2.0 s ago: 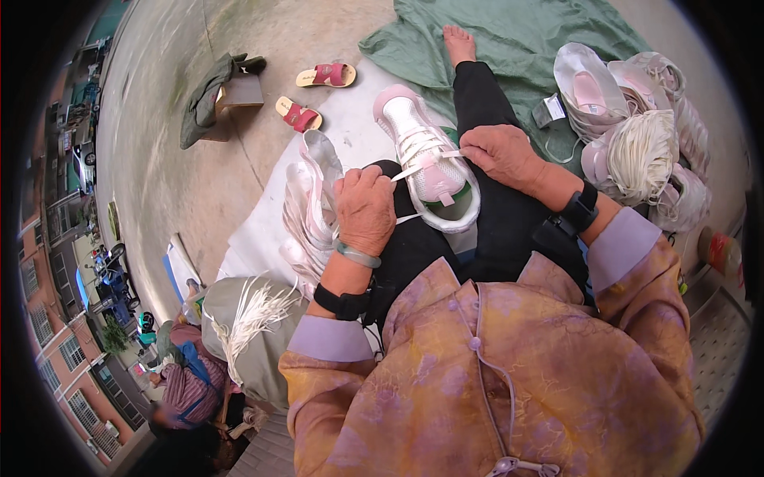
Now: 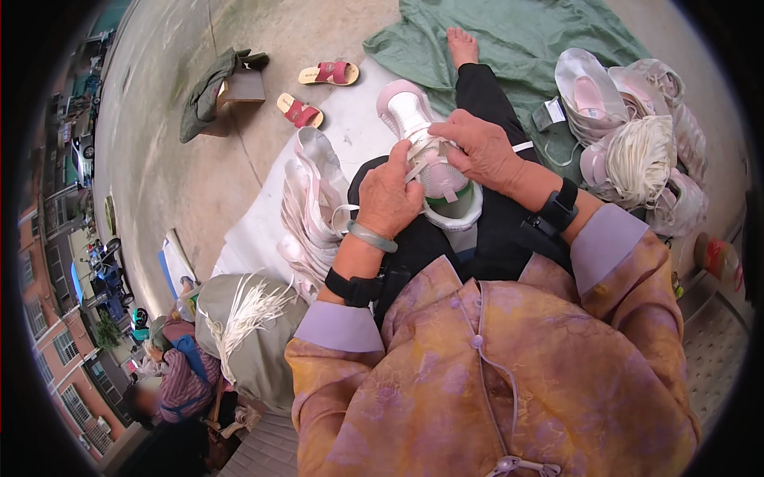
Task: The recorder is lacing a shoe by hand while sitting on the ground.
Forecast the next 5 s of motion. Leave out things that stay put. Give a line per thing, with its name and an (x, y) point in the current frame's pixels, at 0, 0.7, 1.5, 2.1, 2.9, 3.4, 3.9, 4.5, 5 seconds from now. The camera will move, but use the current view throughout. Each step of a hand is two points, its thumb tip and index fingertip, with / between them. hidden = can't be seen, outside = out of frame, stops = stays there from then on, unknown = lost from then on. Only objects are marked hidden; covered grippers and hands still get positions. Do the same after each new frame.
white shoelace: (424, 145) (418, 151) (424, 149) (432, 151) stops
left hand: (411, 183)/(407, 145) (345, 190)/(348, 164) (422, 192)/(413, 191) (424, 187)/(416, 189) (335, 231)/(338, 228) (376, 204)/(374, 179) (307, 230)/(309, 225) (297, 224)/(303, 239) (399, 186)/(407, 206)
right hand: (456, 149)/(442, 136) (452, 161)/(455, 146) (455, 170)/(462, 162) (471, 155)/(485, 157) (540, 146)/(538, 141) (608, 150)/(606, 143) (656, 116)/(653, 107) (524, 119)/(532, 138) (463, 150)/(463, 155)

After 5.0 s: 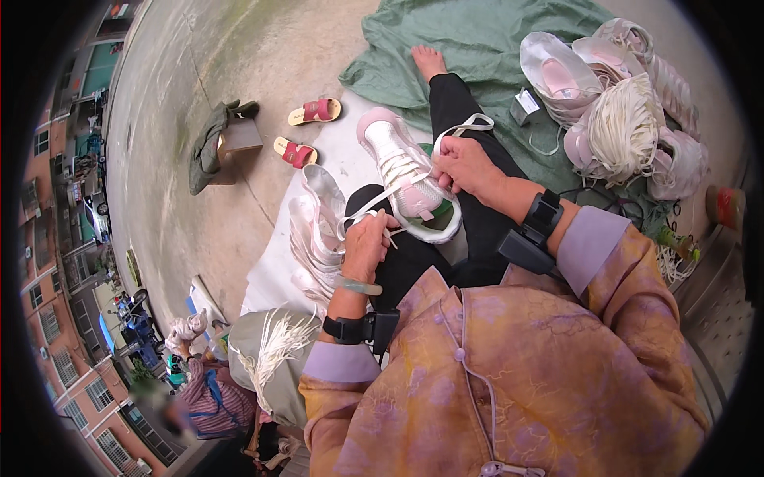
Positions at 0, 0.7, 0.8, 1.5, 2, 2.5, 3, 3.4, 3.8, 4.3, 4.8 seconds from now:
white shoelace: (403, 175) (403, 175) (403, 175) (404, 172) (403, 170) (404, 168) (403, 162) (398, 161) (401, 158) (404, 168) (404, 172)
left hand: (380, 210)/(393, 226) (371, 206)/(376, 209) (372, 208)/(375, 210) (375, 199)/(379, 201) (382, 203)/(385, 206) (384, 189)/(392, 197) (390, 182)/(390, 185) (392, 182)/(391, 187) (385, 183)/(390, 189) (384, 183)/(393, 190) (361, 194)/(363, 189)
right hand: (433, 164)/(435, 169) (431, 171)/(432, 171) (430, 170)/(432, 170) (433, 163)/(440, 159) (425, 168)/(437, 164) (414, 195)/(416, 198) (414, 192)/(407, 189) (407, 186)/(402, 185) (405, 188)/(399, 188) (425, 200)/(425, 193) (582, 179)/(581, 179)

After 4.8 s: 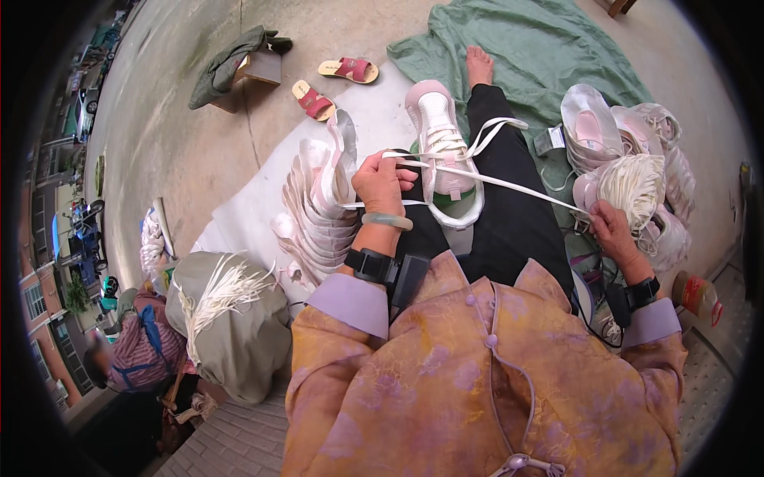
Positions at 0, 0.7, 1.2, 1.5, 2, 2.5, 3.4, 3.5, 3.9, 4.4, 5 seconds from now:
white and pink shoe upper with green lining: (444, 153) (443, 148) (440, 150) (441, 151) (441, 150) (440, 151) (446, 139) (448, 138) (450, 143) (445, 153) (443, 152)
white shoelace: (444, 149) (444, 147) (439, 146) (440, 148) (439, 147) (440, 145) (451, 139) (453, 139) (457, 140) (440, 151) (443, 150)
left hand: (393, 154)/(396, 151) (435, 188)/(422, 187) (426, 179)/(417, 181) (398, 154)/(393, 144) (405, 139)/(412, 156) (417, 129)/(416, 153) (453, 165)/(451, 156) (457, 164)/(453, 154) (451, 163)/(449, 159) (304, 256)/(301, 253) (409, 181)/(405, 174)
right hand: (594, 216)/(593, 216) (480, 190)/(486, 172) (473, 179)/(477, 168) (473, 180)/(477, 170) (475, 181)/(481, 173) (551, 197)/(556, 193) (465, 167)/(471, 159) (466, 166)/(470, 158) (470, 167)/(469, 154) (472, 164)/(472, 144) (474, 150)/(469, 142)

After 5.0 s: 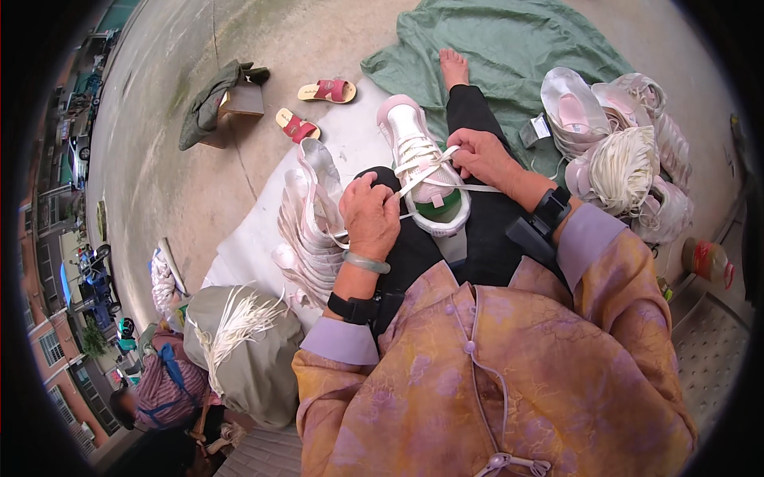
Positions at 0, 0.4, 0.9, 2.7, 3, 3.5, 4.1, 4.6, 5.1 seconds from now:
left hand: (394, 200)/(389, 194) (391, 201)/(386, 205) (369, 203)/(365, 209) (391, 184)/(395, 194) (385, 186)/(389, 197) (379, 185)/(382, 196) (394, 183)/(395, 191) (401, 181)/(403, 191) (405, 181)/(406, 192)
right hand: (454, 158)/(448, 150) (465, 184)/(466, 165) (513, 164)/(509, 159) (448, 162)/(450, 166) (447, 161)/(449, 165) (447, 165)/(453, 170) (448, 178)/(462, 173) (457, 170)/(461, 166) (459, 170)/(463, 164)

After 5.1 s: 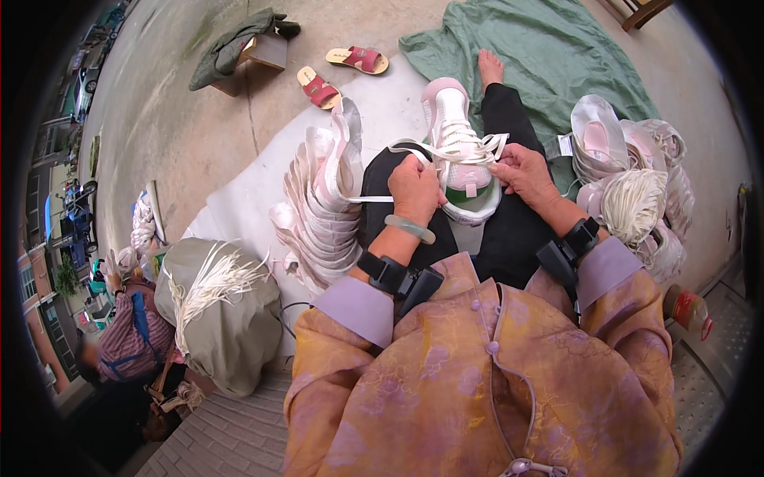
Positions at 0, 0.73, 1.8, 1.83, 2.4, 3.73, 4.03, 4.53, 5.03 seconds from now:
left hand: (434, 164)/(433, 175) (435, 157)/(434, 162) (412, 166)/(412, 166) (417, 169)/(416, 169) (468, 168)/(470, 165) (413, 197)/(410, 196) (417, 140)/(419, 137) (425, 158)/(422, 158) (408, 145)/(407, 142)
right hand: (490, 165)/(493, 161) (459, 176)/(450, 175) (535, 191)/(536, 196) (536, 190)/(537, 195) (499, 163)/(501, 166) (488, 177)/(500, 164) (488, 175)/(497, 160) stops

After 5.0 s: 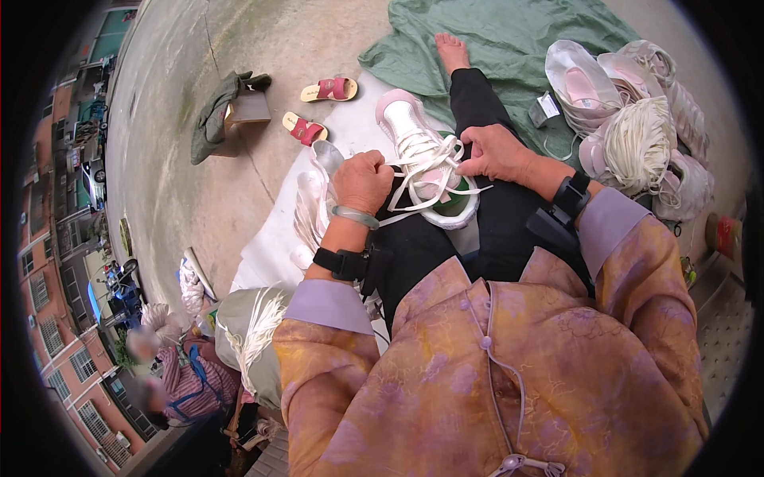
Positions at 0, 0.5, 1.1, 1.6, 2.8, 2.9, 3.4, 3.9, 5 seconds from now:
white and pink shoe upper without lace: (326, 169) (326, 169) (326, 169) (326, 169) (328, 184) (326, 186) (301, 203) (336, 214) (354, 200)
left hand: (381, 167)/(380, 164) (394, 157)/(392, 152) (390, 173)/(382, 169) (391, 171)/(382, 173) (337, 212)/(329, 202) (334, 207)/(326, 197) (288, 229)/(287, 233) (317, 250)/(309, 245) (379, 245)/(363, 219)
right hand: (461, 171)/(468, 150) (458, 171)/(459, 145) (451, 150)/(456, 149) (466, 126)/(469, 123) (478, 135)/(476, 136) (480, 136)/(478, 137) (478, 170)/(481, 163) (473, 183)/(479, 174) (465, 166)/(475, 166)

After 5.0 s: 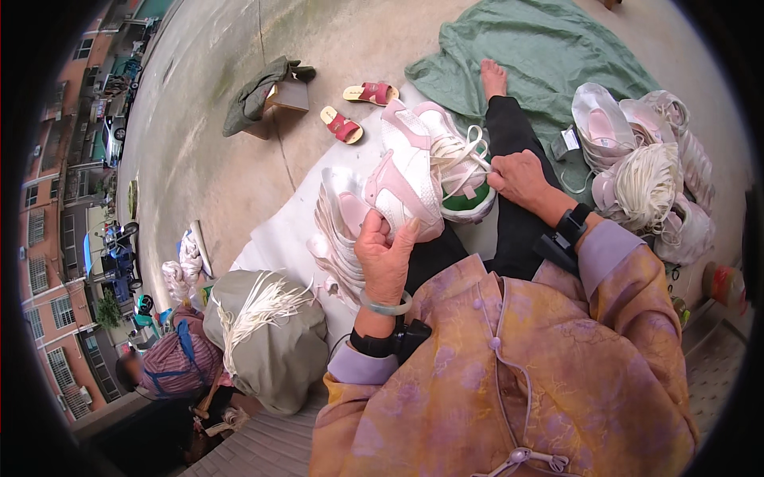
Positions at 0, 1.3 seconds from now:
white and pink shoe upper with green lining: (456, 163) (479, 208)
white and pink shoe upper without lace: (403, 173) (451, 157)
left hand: (415, 221)/(402, 198) (452, 201)/(443, 184)

